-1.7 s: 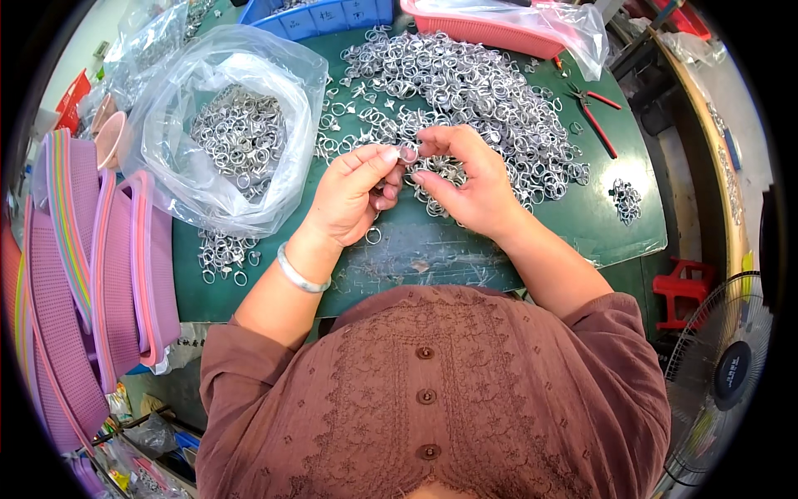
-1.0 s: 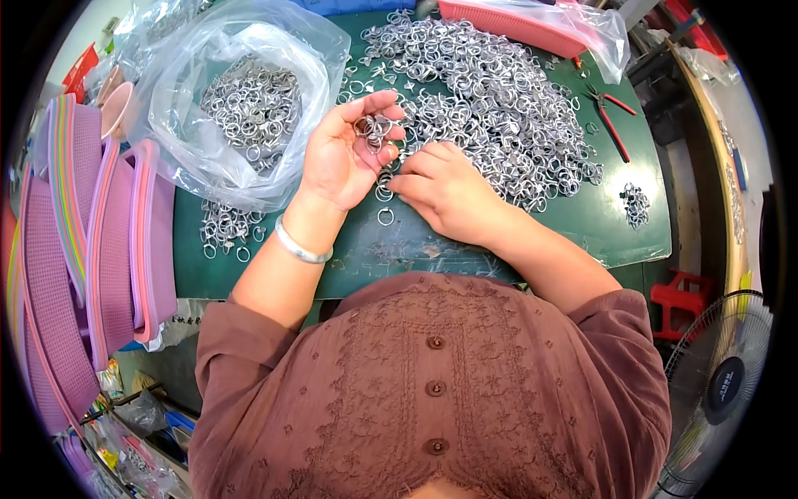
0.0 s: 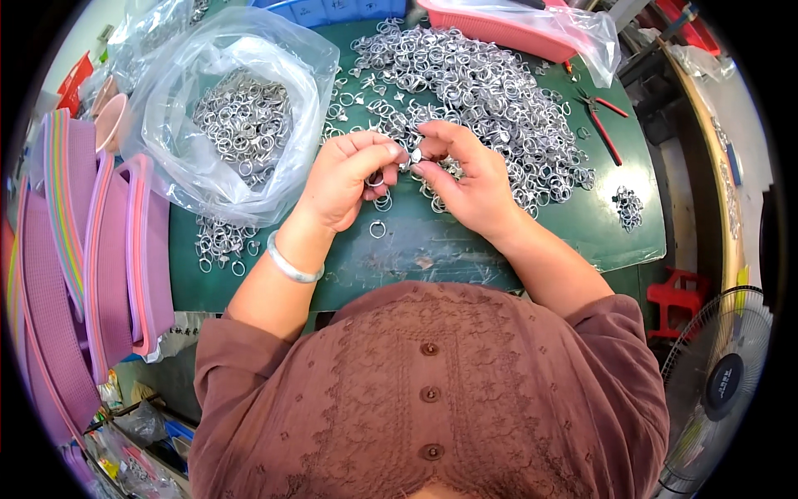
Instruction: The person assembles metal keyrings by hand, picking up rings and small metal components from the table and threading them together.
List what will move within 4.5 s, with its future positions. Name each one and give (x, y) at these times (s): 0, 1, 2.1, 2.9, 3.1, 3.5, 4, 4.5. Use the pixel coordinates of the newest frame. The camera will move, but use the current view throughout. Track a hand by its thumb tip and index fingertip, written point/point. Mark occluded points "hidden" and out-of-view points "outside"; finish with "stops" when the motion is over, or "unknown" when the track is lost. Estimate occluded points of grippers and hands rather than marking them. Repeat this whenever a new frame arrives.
small bunch of silver rings: (374, 178) (231, 261) (352, 220) (360, 215) (356, 210) (373, 232) (358, 229) (325, 211)
silver metal ring: (413, 157) (251, 248) (252, 255) (252, 255) (252, 255) (252, 255) (252, 255) hidden
silver metal ring: (377, 230) (378, 228) (399, 198) (400, 190) (401, 192) (401, 193) (379, 181) (338, 169)
left hand: (391, 144)/(399, 154) (245, 243)/(242, 245) (392, 208)/(396, 200) (399, 202)/(400, 194) (396, 201)/(397, 194) (392, 196)/(399, 191) (361, 181)/(393, 182) (322, 167)/(353, 172)
right hand: (423, 167)/(422, 133) (390, 227)/(387, 216) (408, 205)/(400, 175) (417, 194)/(408, 161) (414, 196)/(405, 158) (410, 201)/(405, 180) (415, 198)/(411, 155) (416, 186)/(410, 154)

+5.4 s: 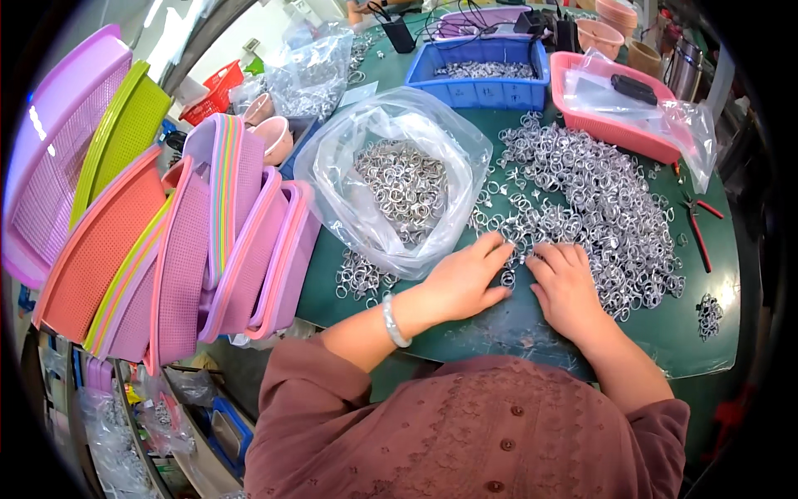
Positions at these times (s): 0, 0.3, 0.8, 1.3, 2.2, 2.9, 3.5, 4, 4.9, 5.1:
silver metal ring: hidden hidden hidden (562, 254) (546, 248) (541, 235) (530, 224) (503, 242) hidden hidden
left hand: (501, 283)/(504, 236) (520, 290)/(525, 236) (540, 300)/(552, 258) (554, 264)/(553, 260) (535, 236)/(540, 244) (528, 227)/(545, 236) (520, 219)/(537, 220) (516, 218)/(528, 222) (538, 244)/(544, 249) (535, 242)/(544, 249)
right hand: (539, 285)/(534, 262) (543, 288)/(536, 267) (558, 282)/(556, 272) (571, 257)/(567, 246) (549, 261)/(547, 237) (556, 256)/(559, 226) (566, 244)/(561, 228) (547, 269)/(545, 267) (550, 260)/(544, 239) (549, 258)/(544, 237)

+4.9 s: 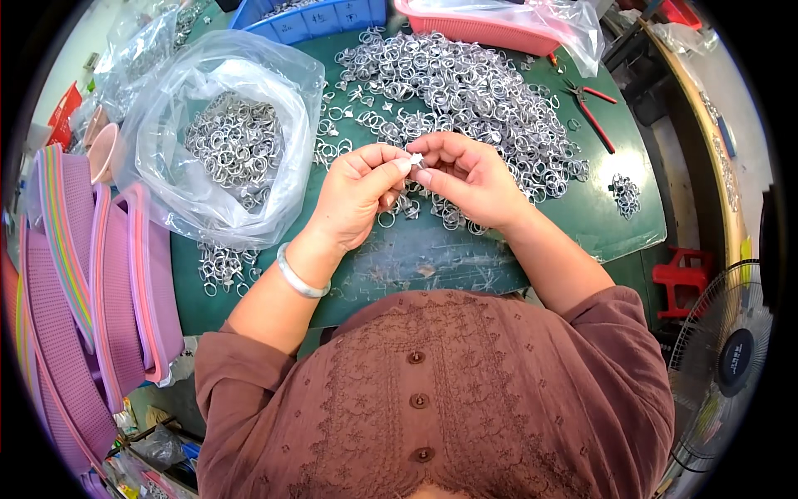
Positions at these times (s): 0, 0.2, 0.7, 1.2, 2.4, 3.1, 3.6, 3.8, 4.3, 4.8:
silver metal ring: (415, 161) (417, 159) (412, 154) (389, 144) hidden hidden hidden hidden hidden hidden
silver metal ring: hidden hidden hidden hidden (423, 152) (415, 159) (413, 162) (414, 162) (391, 146) (364, 148)
small bunch of silver rings: hidden hidden hidden hidden hidden hidden hidden hidden (372, 191) (360, 166)
left hand: (403, 160)/(412, 163) (399, 159)/(413, 163) (400, 152)/(412, 156) (379, 144)/(403, 144) (413, 162)/(412, 158) (403, 161)/(411, 161) (400, 160)/(408, 163) (402, 159)/(410, 163) (377, 141)/(402, 153) (346, 129)/(381, 126)
right hand: (423, 174)/(410, 153) (422, 172)/(409, 150) (427, 171)/(420, 139) (432, 166)/(424, 151) (433, 152)/(422, 154) (418, 174)/(407, 150) (421, 178)/(411, 149) (424, 175)/(412, 147) (426, 177)/(415, 143) (416, 191)/(410, 186)

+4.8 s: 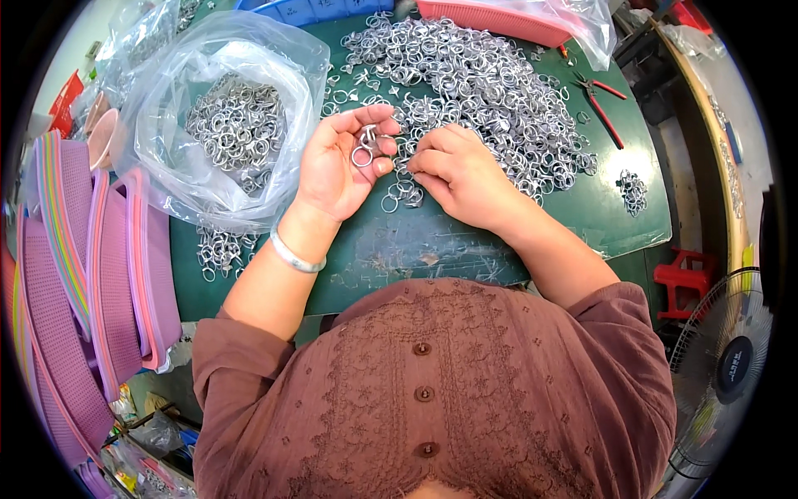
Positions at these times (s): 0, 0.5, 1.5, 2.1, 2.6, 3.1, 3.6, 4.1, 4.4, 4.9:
silver metal ring: hidden hidden (419, 147) (402, 137) hidden hidden hidden hidden hidden hidden
silver metal ring: hidden (412, 199) (412, 199) (412, 199) (411, 201) (420, 150) (417, 146) (416, 144) (419, 142) (408, 136)
small bunch of silver rings: (364, 150) hidden hidden (378, 174) (367, 150) hidden hidden hidden hidden (379, 174)
left hand: (351, 112)/(387, 110) (388, 127)/(397, 142) (413, 144)/(419, 155) (392, 133)/(414, 137) (363, 118)/(390, 118) (402, 144)/(408, 150) (405, 141)/(412, 145) (403, 140)/(411, 146) (402, 136)/(413, 146) (392, 133)/(413, 136)
right hand: (422, 177)/(415, 172) (424, 171)/(419, 167) (426, 159)/(421, 137) (433, 156)/(426, 113) (425, 195)/(418, 194) (428, 154)/(421, 155) (431, 149)/(424, 136) (425, 163)/(423, 137) (429, 161)/(425, 127) (431, 158)/(428, 124)

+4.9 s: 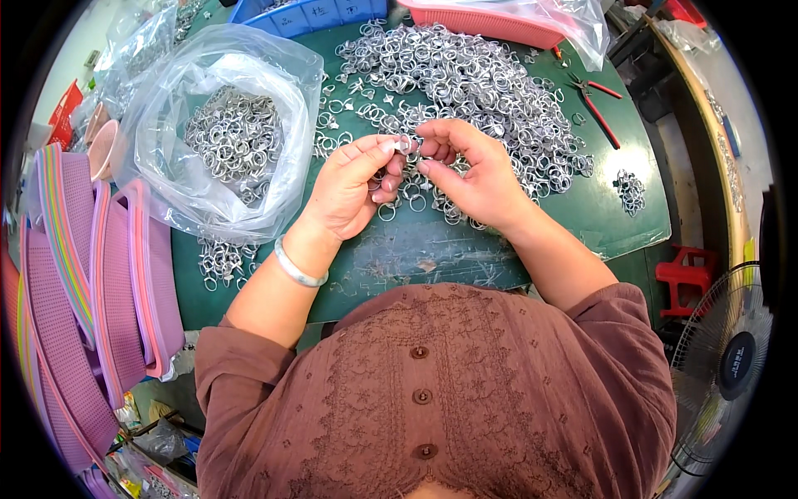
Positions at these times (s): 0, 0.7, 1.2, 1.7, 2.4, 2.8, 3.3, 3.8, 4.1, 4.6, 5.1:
silver metal ring: hidden hidden (413, 165) (421, 164) (425, 169) (424, 171) (410, 146) (401, 145) hidden hidden hidden
small bunch of silver rings: (375, 183) (370, 169) (379, 170) (383, 176) hidden hidden (376, 189) (374, 187) (364, 157) hidden hidden
left hand: (387, 142)/(408, 144) (374, 140)/(394, 140) (418, 175)/(415, 162) (422, 178)/(421, 159) (430, 185)/(419, 168) (429, 184)/(417, 170) (395, 148)/(412, 150) (387, 146)/(410, 147) (353, 138)/(381, 120) (393, 154)/(400, 152) (416, 175)/(413, 156)
right hand: (426, 166)/(422, 132) (427, 198)/(424, 190) (429, 175)/(424, 162) (433, 164)/(426, 150) (428, 166)/(421, 159) (433, 164)/(426, 159) (440, 145)/(430, 125) (440, 146)/(429, 131) (420, 192)/(415, 192) (425, 170)/(418, 154) (429, 170)/(421, 130)

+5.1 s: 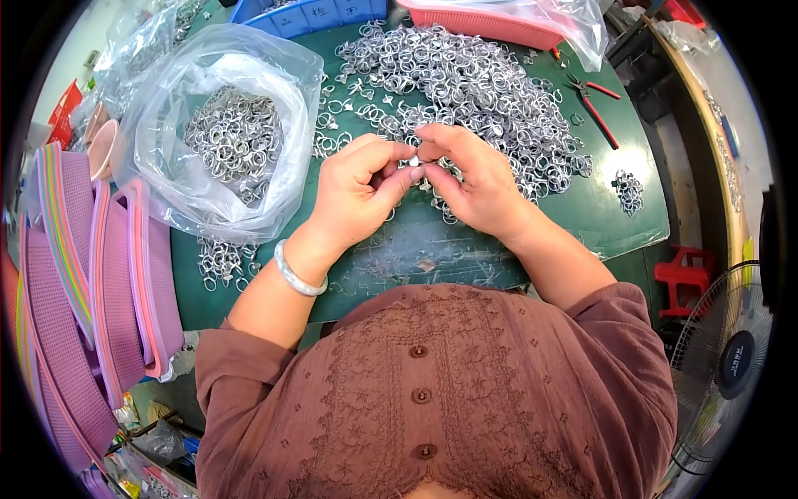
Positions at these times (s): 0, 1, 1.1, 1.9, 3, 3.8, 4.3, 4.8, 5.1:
silver metal ring: (413, 162) (378, 136) (373, 132) hidden hidden hidden hidden hidden hidden
silver metal ring: hidden hidden hidden (401, 180) (372, 174) (241, 284) stops
silver metal ring: (385, 212) (385, 212) (385, 212) (385, 212) (385, 212) (386, 189) (410, 173) stops
left hand: (416, 175)/(413, 156) (366, 126)/(379, 141) (363, 124)/(374, 139) (319, 148)/(319, 136) (362, 181)/(366, 183) (364, 226)/(371, 221) (399, 178)/(406, 178) (393, 173)/(398, 171) (394, 174)/(400, 171)
right hand: (429, 169)/(420, 130) (431, 160)/(423, 137) (431, 160)/(423, 137) (410, 200)/(410, 197) (416, 175)/(413, 163) (397, 193)/(394, 175) (413, 185)/(411, 145) (418, 179)/(413, 145) (416, 185)/(411, 156)

